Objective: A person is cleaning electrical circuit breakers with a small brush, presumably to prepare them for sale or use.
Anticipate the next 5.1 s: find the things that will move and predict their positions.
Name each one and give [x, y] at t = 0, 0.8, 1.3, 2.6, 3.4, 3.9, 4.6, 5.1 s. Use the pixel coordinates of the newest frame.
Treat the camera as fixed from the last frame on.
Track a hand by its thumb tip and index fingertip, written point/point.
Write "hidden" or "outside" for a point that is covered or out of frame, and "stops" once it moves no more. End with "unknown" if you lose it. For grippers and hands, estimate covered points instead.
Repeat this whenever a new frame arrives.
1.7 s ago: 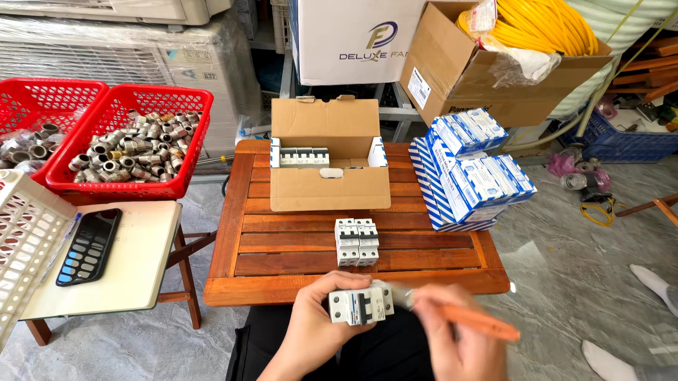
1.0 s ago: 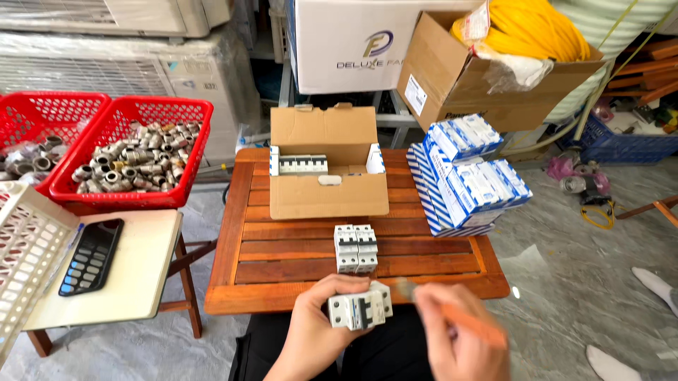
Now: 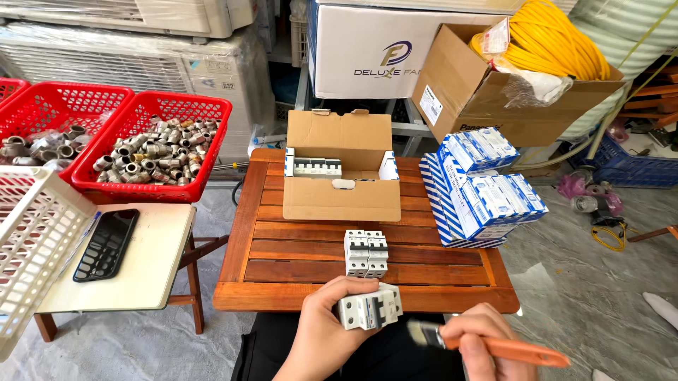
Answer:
white two-pole circuit breaker: [371, 308] [372, 312] [377, 316] [367, 307] [367, 302] [361, 308] [349, 305] [343, 313]
small orange-handled brush: [487, 345] [458, 380] outside [426, 354] [428, 339] [431, 340] [415, 369] [451, 322]
left hand: [384, 323]/[381, 292] [388, 332]/[380, 295] [387, 330]/[385, 298] [368, 316]/[376, 289] [363, 316]/[369, 283] [374, 325]/[370, 290] [365, 320]/[356, 288] [360, 334]/[349, 298]
right hand: [466, 326]/[444, 331] outside/[432, 370] outside/[406, 380] [401, 332]/[394, 322] [388, 332]/[389, 341] [402, 322]/[395, 316] [389, 337]/[382, 331] [423, 314]/[415, 311]

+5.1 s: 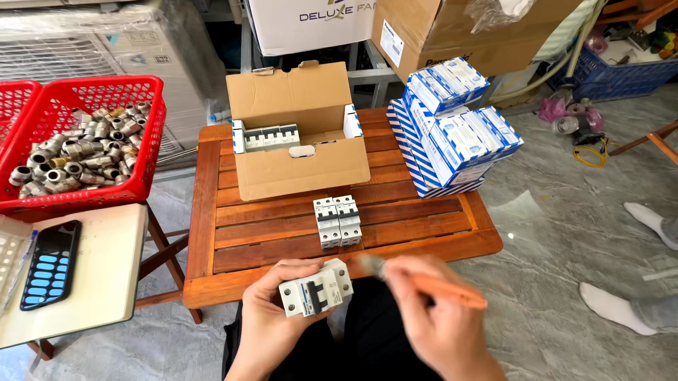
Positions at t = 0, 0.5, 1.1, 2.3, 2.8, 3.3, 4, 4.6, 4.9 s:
white two-pole circuit breaker: [316, 290] [321, 291] [321, 291] [325, 290] [335, 281] [333, 277] stops
small orange-handled brush: [424, 283] [410, 296] [414, 294] [435, 263] [385, 328] [345, 338] [362, 312] [398, 298] [342, 331]
left hand: [337, 307]/[319, 273] [341, 305]/[325, 272] [332, 299]/[326, 277] [344, 302]/[325, 268] [333, 291]/[340, 262] [323, 296]/[337, 254] [330, 281]/[331, 247] [320, 284]/[324, 252] [328, 285]/[328, 252]
right hand: [394, 280]/[386, 277] [391, 278]/[383, 274] [375, 287]/[369, 281] [402, 258]/[395, 258] [354, 301]/[350, 297] [333, 321]/[324, 316] [343, 301]/[359, 301] [355, 287]/[352, 279] [327, 319]/[319, 310]

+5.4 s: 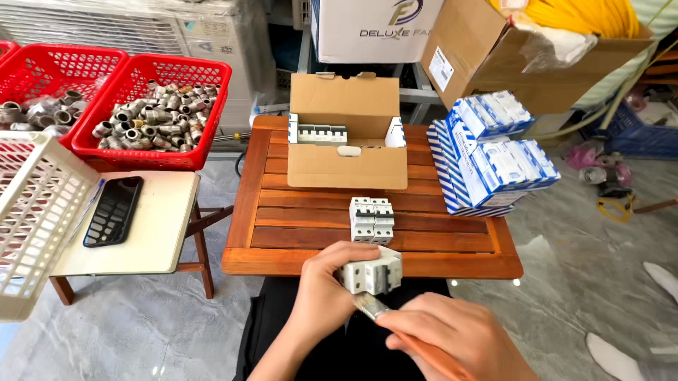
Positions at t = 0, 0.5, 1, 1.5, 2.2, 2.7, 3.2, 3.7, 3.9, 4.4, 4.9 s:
white two-pole circuit breaker: [373, 273] [372, 279] [373, 279] [370, 280] [365, 288] [365, 290] [367, 293] [368, 293] [370, 288] [368, 285] [367, 282]
small orange-handled brush: [413, 341] [421, 339] [437, 348] [445, 351] [451, 344] [451, 332] [470, 311] [479, 301] [462, 305] [454, 327] [445, 346]
left hand: [372, 287]/[378, 261] [378, 287]/[381, 263] [384, 290]/[384, 263] [380, 296]/[379, 263] [376, 307]/[374, 271] [378, 313]/[372, 274] [379, 317]/[374, 276] [380, 316]/[376, 277] [381, 303]/[380, 274] [381, 301]/[374, 268] [376, 296]/[373, 264]
right hand: [387, 329]/[382, 318] [392, 336]/[384, 323] [405, 331]/[400, 323] [414, 349]/[407, 329] [423, 337]/[414, 318] [425, 329]/[414, 317] [433, 315]/[421, 300] [447, 295]/[436, 282] [436, 292]/[427, 288] [429, 302]/[417, 298] [419, 325]/[409, 318]

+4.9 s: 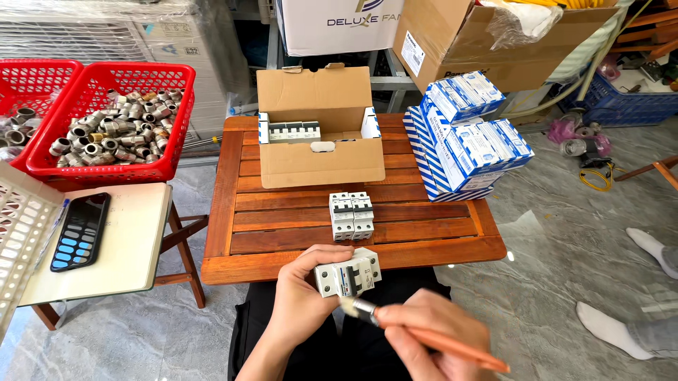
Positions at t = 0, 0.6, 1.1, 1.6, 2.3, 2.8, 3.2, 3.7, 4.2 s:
small orange-handled brush: [422, 334] [422, 331] [443, 298] [445, 284] [416, 310] [441, 286] [385, 317] [394, 326] [392, 331]
left hand: [358, 288]/[352, 257] [356, 299]/[347, 261] [358, 302]/[348, 262] [358, 288]/[351, 257] [355, 281]/[354, 256] [345, 278]/[346, 251] [352, 281]/[358, 257] [346, 279]/[354, 253] [340, 276]/[349, 250]
right hand: [395, 315]/[385, 309] [397, 331]/[383, 315] [412, 302]/[398, 290] [416, 280]/[409, 276] [390, 298]/[381, 291] [410, 280]/[401, 272] [368, 308]/[353, 298] [375, 311]/[368, 303] [369, 316]/[369, 316]

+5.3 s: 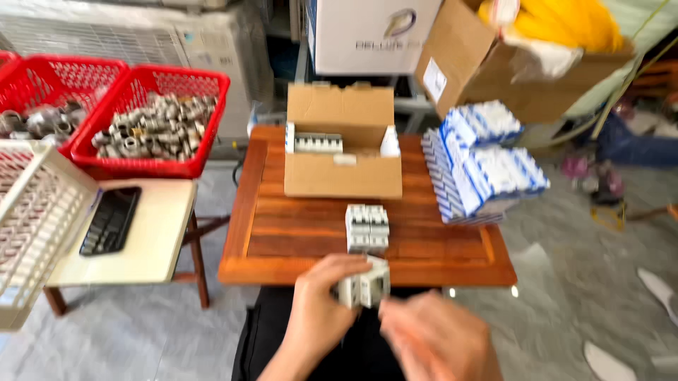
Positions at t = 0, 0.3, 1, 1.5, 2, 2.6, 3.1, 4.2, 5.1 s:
white two-pole circuit breaker: [363, 285] [365, 281] [362, 288] [357, 284] [355, 284] [348, 281] [353, 283] [352, 293] [351, 295]
small orange-handled brush: [408, 334] [402, 329] [399, 342] [400, 346] [388, 334] [437, 309] [431, 321] [451, 312] [453, 303]
left hand: [359, 298]/[372, 274] [364, 296]/[374, 271] [354, 301]/[370, 270] [353, 299]/[366, 265] [353, 300]/[363, 266] [353, 291]/[353, 262] [362, 295]/[360, 265] [365, 314]/[357, 274] [362, 313]/[360, 278]
right hand: [391, 325]/[382, 318] [383, 322]/[377, 310] [376, 335]/[369, 318] [375, 333]/[370, 324] [377, 323]/[374, 313] [412, 297]/[407, 290] [408, 302]/[399, 295] [421, 308]/[413, 294] [421, 308]/[411, 294]

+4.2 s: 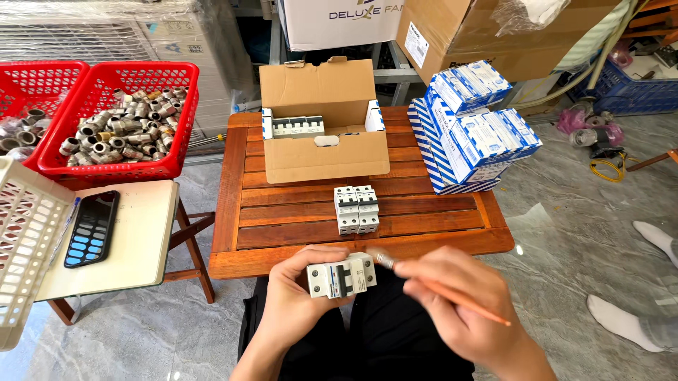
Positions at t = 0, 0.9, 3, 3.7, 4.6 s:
white two-pole circuit breaker: [341, 276] [341, 278] [342, 239] [340, 246] [356, 267]
small orange-handled brush: [436, 287] [440, 277] [366, 284] [396, 256] [432, 254]
left hand: [356, 295]/[344, 257] [353, 294]/[347, 260] [334, 261]/[341, 217] [342, 254]/[341, 220] [369, 288]/[353, 253]
right hand: [407, 286]/[397, 272] [407, 285]/[396, 272] [378, 293]/[374, 293] [372, 251]/[370, 241] [380, 279]/[423, 278]

